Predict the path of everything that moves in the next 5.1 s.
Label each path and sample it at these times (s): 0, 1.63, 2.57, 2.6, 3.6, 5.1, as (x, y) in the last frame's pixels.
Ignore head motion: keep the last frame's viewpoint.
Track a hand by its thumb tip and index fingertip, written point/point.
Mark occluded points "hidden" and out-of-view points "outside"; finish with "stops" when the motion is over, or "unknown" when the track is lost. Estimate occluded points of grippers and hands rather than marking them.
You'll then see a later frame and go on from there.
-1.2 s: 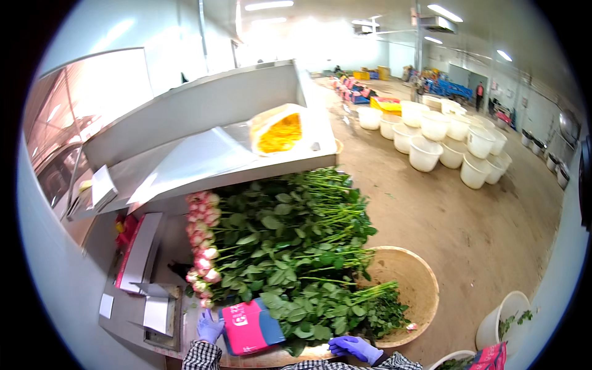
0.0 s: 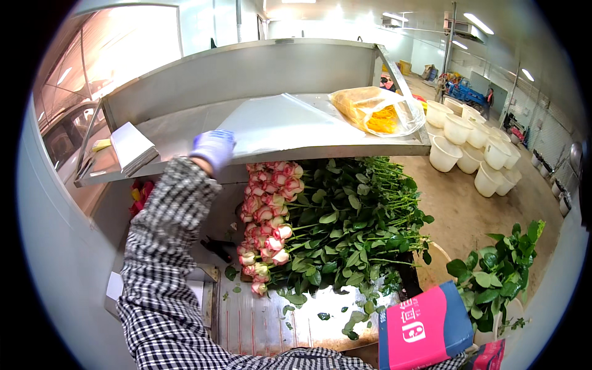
rose bouquet in pink and blue wrapper: (453, 310) (444, 315) (451, 295) (450, 297) (450, 338) (376, 319)
clear plastic sleeve: (278, 125) (276, 127) (294, 304) (296, 301) (332, 351) (331, 305)
left hand: (228, 151)/(226, 150) (209, 168)/(225, 148) (310, 324)/(312, 312) (313, 330)/(313, 320) (360, 340)/(353, 340) (359, 350)/(359, 349)
right hand: (399, 233)/(391, 221) (376, 206)/(375, 191) (461, 317)/(458, 306) (460, 320)/(457, 309) (459, 351)/(460, 336) (379, 323)/(375, 301)

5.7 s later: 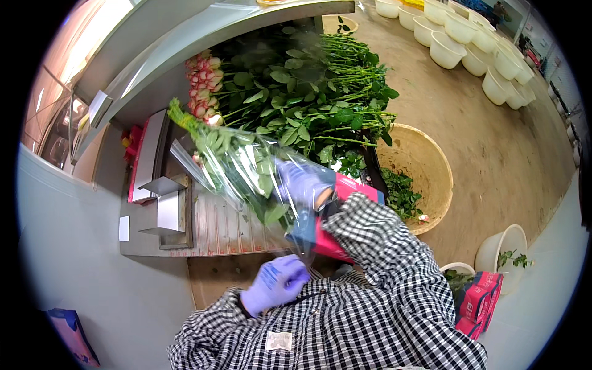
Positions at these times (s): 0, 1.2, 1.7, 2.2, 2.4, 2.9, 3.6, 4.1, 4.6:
rose bouquet in pink and blue wrapper: (282, 190) (316, 232) (452, 357) (468, 355) (485, 369) (464, 351) (456, 307) (464, 307) (479, 310)
clear plastic sleeve: (254, 190) (325, 232) (461, 361) (468, 353) (483, 369) (463, 350) (456, 302) (463, 303) (477, 308)
left hand: (310, 274)/(305, 273) (349, 267)/(345, 269) outside (427, 307)/(424, 307) (423, 302)/(419, 305) (413, 300)/(409, 303) (413, 299)/(408, 301) (406, 304)/(400, 306) (353, 315)/(351, 316)
right hand: (278, 184)/(269, 158) (349, 238)/(332, 242) outside outside/(460, 368) outside outside/(453, 369) (450, 312)/(449, 306) (464, 308)/(463, 301) (480, 280)/(483, 279)

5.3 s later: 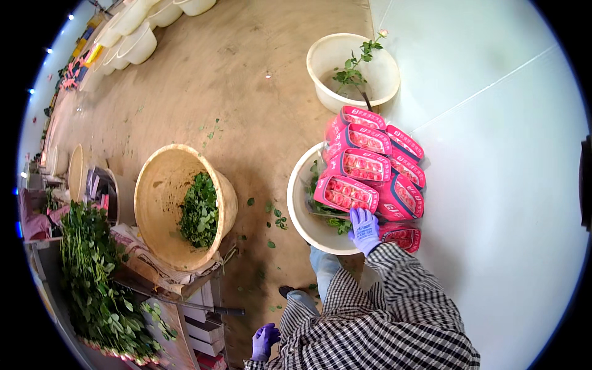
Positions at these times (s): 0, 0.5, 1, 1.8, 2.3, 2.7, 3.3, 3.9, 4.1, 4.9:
rose bouquet in pink and blue wrapper: (346, 194) (349, 195) (316, 245) hidden hidden hidden hidden hidden hidden hidden
clear plastic sleeve: (340, 196) (343, 197) (329, 212) hidden hidden hidden hidden hidden hidden hidden
left hand: (268, 328)/(273, 327) (267, 326)/(272, 327) (267, 355)/(270, 353) outside outside outside outside outside outside outside
right hand: (351, 230)/(352, 208) (367, 208)/(368, 206) (355, 209)/(364, 198) outside outside outside unknown

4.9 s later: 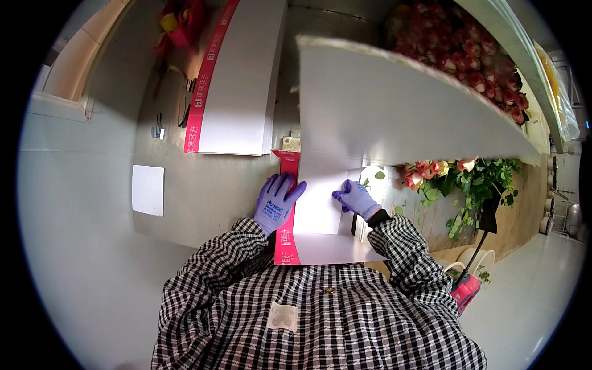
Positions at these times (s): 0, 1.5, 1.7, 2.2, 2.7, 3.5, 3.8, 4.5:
white wrapper sheet with pink edge: (314, 231) (306, 216) (306, 211) (311, 205) (310, 206) (306, 209) (309, 213) (311, 218)
long white cardboard strip: (370, 125) (408, 158) stops
bunch of three pink roses: hidden (511, 145) (525, 168) (552, 229) (537, 210) (548, 244) (527, 205) (507, 263)
left hand: (292, 201)/(300, 182) (296, 222)/(300, 188) (295, 219)/(300, 186) (296, 215)/(302, 183) (294, 216)/(299, 182) (291, 217)/(299, 184) (291, 222)/(298, 187) (297, 218)/(305, 187)
right hand: (334, 193)/(343, 195) (512, 138)/(517, 130) (532, 159)/(534, 153) (556, 244)/(564, 235) (543, 217)/(545, 211) (551, 255)/(555, 246) (540, 212)/(544, 212) (511, 262)/(515, 247)

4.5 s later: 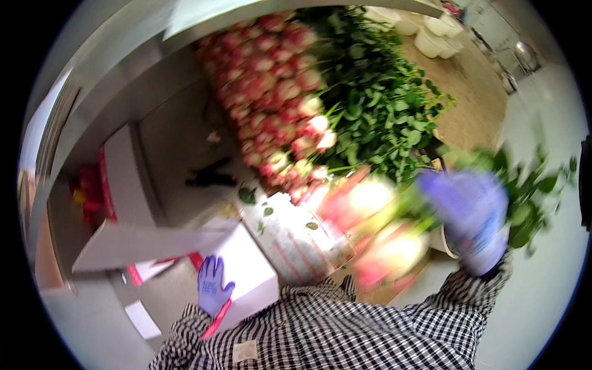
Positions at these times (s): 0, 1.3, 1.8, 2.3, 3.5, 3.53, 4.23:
white wrapper sheet with pink edge: (242, 279) (247, 298) stops
bunch of three pink roses: (435, 211) (282, 249) (285, 249) (276, 252) (283, 254) stops
left hand: (233, 286)/(219, 261) (243, 292)/(235, 283) (245, 298)/(241, 288) (240, 293)/(232, 274) (243, 282)/(234, 271) (244, 282)/(232, 269) (239, 284)/(227, 263)
right hand: (444, 201)/(430, 184) (252, 272)/(245, 265) (257, 254)/(253, 239) (241, 260)/(241, 245) (252, 260)/(239, 250) (255, 262)/(239, 253) (251, 270)/(237, 261)

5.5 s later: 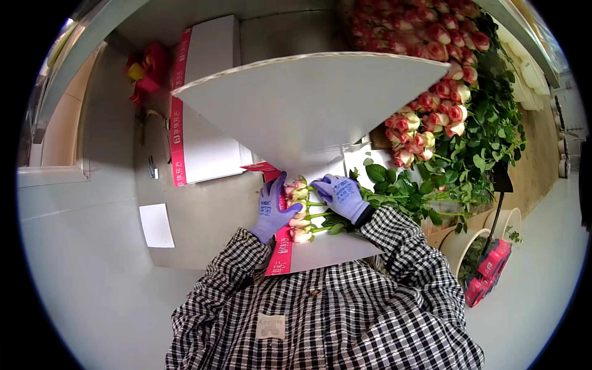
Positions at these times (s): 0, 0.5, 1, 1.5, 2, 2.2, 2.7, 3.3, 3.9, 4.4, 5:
long white cardboard strip: (305, 111) (305, 111) (305, 111) (305, 111) (305, 111) (305, 111) (305, 111) (305, 111) (317, 228) (313, 216) (312, 213)
single pink rose: hidden hidden (513, 164) (467, 176) (520, 165) (488, 194) (355, 174) (353, 176) (369, 175) stops
single pink rose: hidden hidden hidden hidden hidden hidden hidden hidden hidden (444, 156) (496, 156)
left hand: (299, 206)/(283, 175) (293, 210)/(292, 186) (289, 197)/(285, 187) (290, 195)/(284, 183) (291, 196)/(283, 185) (298, 198)/(288, 184) (308, 197)/(291, 192) (305, 193)/(282, 185) (286, 188)/(274, 178) (299, 234)/(309, 202) (298, 233)/(306, 202)
right hand: (321, 195)/(316, 186) (373, 188)/(374, 182) (516, 164)/(520, 155) (466, 182)/(461, 171) (518, 169)/(521, 153) (489, 212)/(485, 192) (327, 183)/(312, 169) (326, 182)/(310, 168) (352, 244)/(348, 232) (413, 173)/(415, 168) (491, 170)/(494, 155)

